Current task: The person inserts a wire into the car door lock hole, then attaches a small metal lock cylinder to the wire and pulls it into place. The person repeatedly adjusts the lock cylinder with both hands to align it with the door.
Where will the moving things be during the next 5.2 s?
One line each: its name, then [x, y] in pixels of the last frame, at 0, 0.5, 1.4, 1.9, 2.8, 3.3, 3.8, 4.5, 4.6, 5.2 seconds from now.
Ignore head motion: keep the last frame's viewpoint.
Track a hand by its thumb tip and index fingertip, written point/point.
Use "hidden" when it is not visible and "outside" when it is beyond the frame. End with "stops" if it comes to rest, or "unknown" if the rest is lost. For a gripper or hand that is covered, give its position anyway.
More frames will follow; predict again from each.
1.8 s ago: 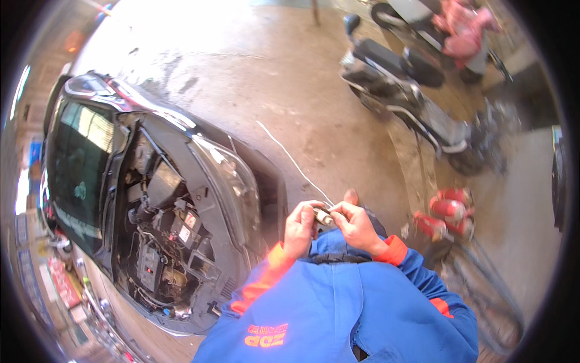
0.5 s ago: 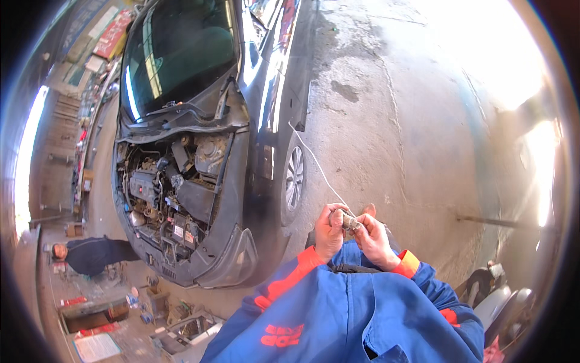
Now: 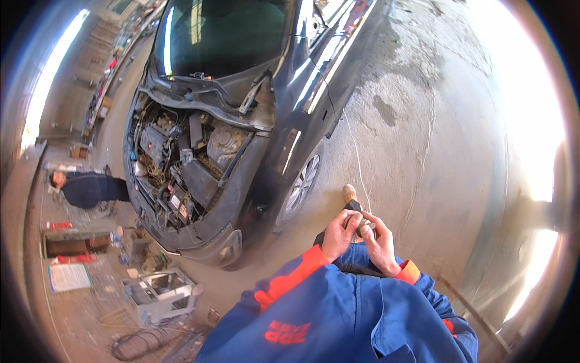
bent metal wire with loop handle: [359, 168] [377, 127] [382, 152] [375, 160] [370, 150] [388, 142] [381, 140] [373, 122] [372, 113] [360, 104]
small metal lock cylinder with oval face: [364, 227] [385, 159] [388, 167] [388, 178] [360, 157] [372, 155] [354, 160] [343, 170] stops
left hand: [357, 213]/[361, 214] [256, 141]/[259, 142] [348, 157]/[346, 160] [383, 178]/[387, 178] [357, 145]/[363, 149] [371, 142]/[377, 145] [349, 148]/[357, 147] [337, 160]/[342, 160] [336, 162]/[341, 162] [334, 165]/[338, 164]
right hand: [364, 226]/[362, 213] [390, 151]/[382, 158] [392, 159]/[392, 173] [387, 176]/[387, 179] [391, 150]/[387, 147] [408, 130]/[407, 128] [394, 131]/[388, 139] [397, 109]/[391, 114] [398, 104]/[391, 109] [387, 90]/[378, 96]

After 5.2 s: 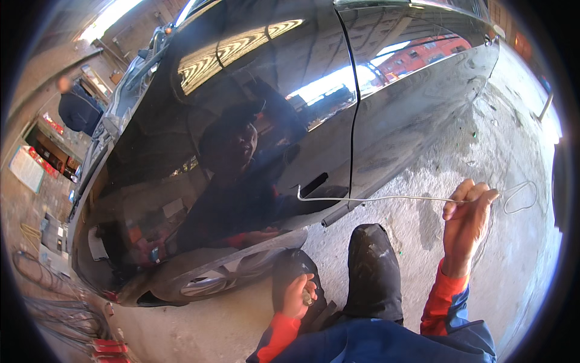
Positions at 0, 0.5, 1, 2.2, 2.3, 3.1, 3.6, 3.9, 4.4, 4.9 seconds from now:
bent metal wire with loop handle: [417, 198] [428, 234] [422, 231] [431, 189] [419, 187] [372, 160] [376, 200] [392, 143] [368, 133] [392, 151]
small metal lock cylinder with oval face: [306, 297] [311, 299] [320, 296] hidden hidden hidden hidden hidden hidden hidden
left hand: [303, 276]/[312, 276] [307, 275]/[319, 271] [315, 264]/[325, 259] [304, 284]/[307, 280] [306, 284]/[309, 279] [321, 280]/[325, 276] [326, 282]/[331, 278] stops
right hand: [495, 194]/[469, 199] [503, 202]/[476, 206] [480, 199]/[457, 199] [422, 183]/[406, 187] [398, 183]/[386, 187] [363, 173]/[348, 184] [367, 192]/[353, 200] [375, 140]/[362, 152] [346, 145]/[337, 157] [356, 156]/[346, 165]

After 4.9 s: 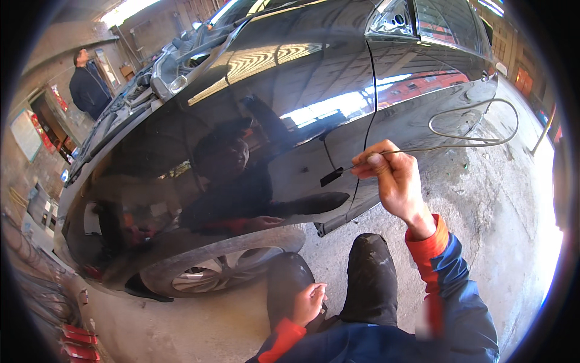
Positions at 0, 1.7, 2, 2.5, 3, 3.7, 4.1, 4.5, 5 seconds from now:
bent metal wire with loop handle: [399, 152] [364, 135] [365, 127] [358, 103] [366, 111] [400, 107] [402, 116] [367, 123] [397, 125]
right hand: [371, 153]/[361, 161] [348, 154]/[347, 160] [349, 152]/[348, 154] [355, 133]/[355, 140] [355, 137]/[354, 144] [381, 118]/[381, 141] [384, 120]/[376, 140] [353, 137]/[352, 153] [374, 154]/[371, 155]

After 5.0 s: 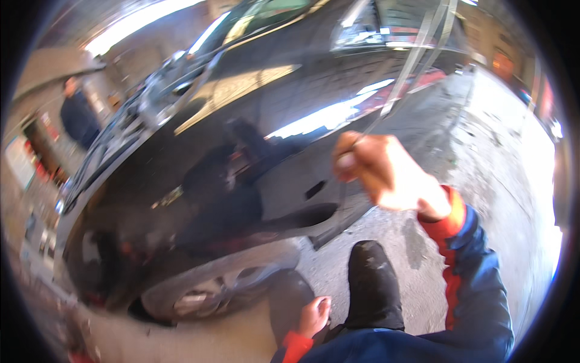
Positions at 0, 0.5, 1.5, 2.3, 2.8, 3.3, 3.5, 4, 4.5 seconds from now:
bent metal wire with loop handle: [367, 132] [404, 170] [405, 190] [387, 175] [401, 181] [411, 182] [417, 179] [417, 154] [417, 170]
left hand: [328, 302]/[329, 299] [329, 301]/[329, 300] [331, 303]/[331, 300] [333, 281]/[331, 271] [338, 211]/[311, 195] [322, 189]/[312, 203] [312, 188]/[310, 201] [305, 186]/[310, 200] [306, 186]/[307, 196]
right hand: [349, 163]/[346, 164] [379, 180]/[381, 188] [383, 189]/[384, 196] [379, 180]/[376, 184] [384, 177]/[379, 190] [386, 185]/[386, 189] [391, 185]/[390, 189] [409, 160]/[398, 170] [414, 171]/[402, 178]

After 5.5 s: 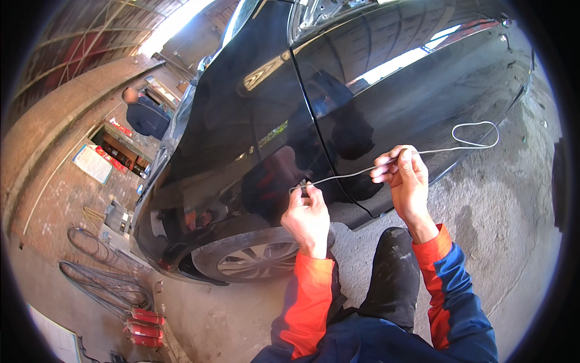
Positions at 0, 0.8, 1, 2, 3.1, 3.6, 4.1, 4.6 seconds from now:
small metal lock cylinder with oval face: hidden [308, 231] [310, 232] [308, 242] [300, 232] [290, 227] [290, 221] [297, 222]
small grey wiring connector: [304, 184] [300, 192] [301, 195] [304, 198] [310, 193] [298, 201] stops
left hand: [308, 184]/[308, 186] [296, 198]/[307, 199] [296, 198]/[307, 198] [297, 212]/[313, 210] [311, 233]/[296, 219] [302, 227]/[286, 217] [297, 219]/[286, 212] [299, 218]/[293, 213]
right hand: [408, 149]/[392, 152] [449, 279]/[446, 276] [404, 248]/[401, 242] [313, 201]/[302, 192] [315, 193]/[305, 188] [307, 201]/[299, 194] stops

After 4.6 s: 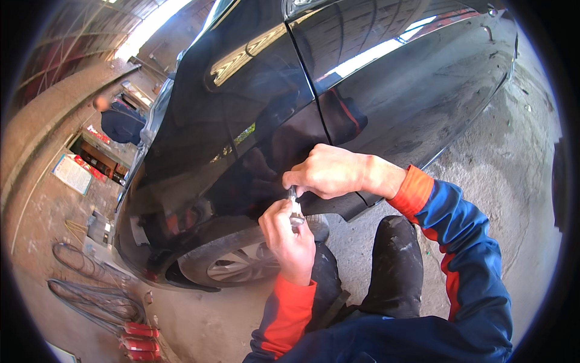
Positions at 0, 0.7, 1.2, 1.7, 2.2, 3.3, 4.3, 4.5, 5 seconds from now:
small metal lock cylinder with oval face: [295, 214] [300, 209] [301, 211] [304, 207] [307, 206] [317, 206] [315, 200] stops
small grey wiring connector: [293, 194] [293, 193] [295, 192] [298, 191] [299, 192] [307, 188] [305, 184] stops
left hand: [297, 210]/[291, 205] [301, 206]/[284, 184] [310, 214]/[286, 181] [315, 211]/[288, 182] [316, 211]/[290, 179] [309, 221]/[301, 216] [309, 221]/[297, 212] [311, 219]/[300, 212] [313, 215]/[302, 208]
right hand: [306, 191]/[296, 185] [313, 211]/[295, 189] [310, 227]/[290, 184] [305, 228]/[293, 183] [308, 231]/[293, 181] [328, 217]/[331, 199] [327, 208]/[335, 193] [329, 205]/[336, 191] [331, 203]/[332, 188]

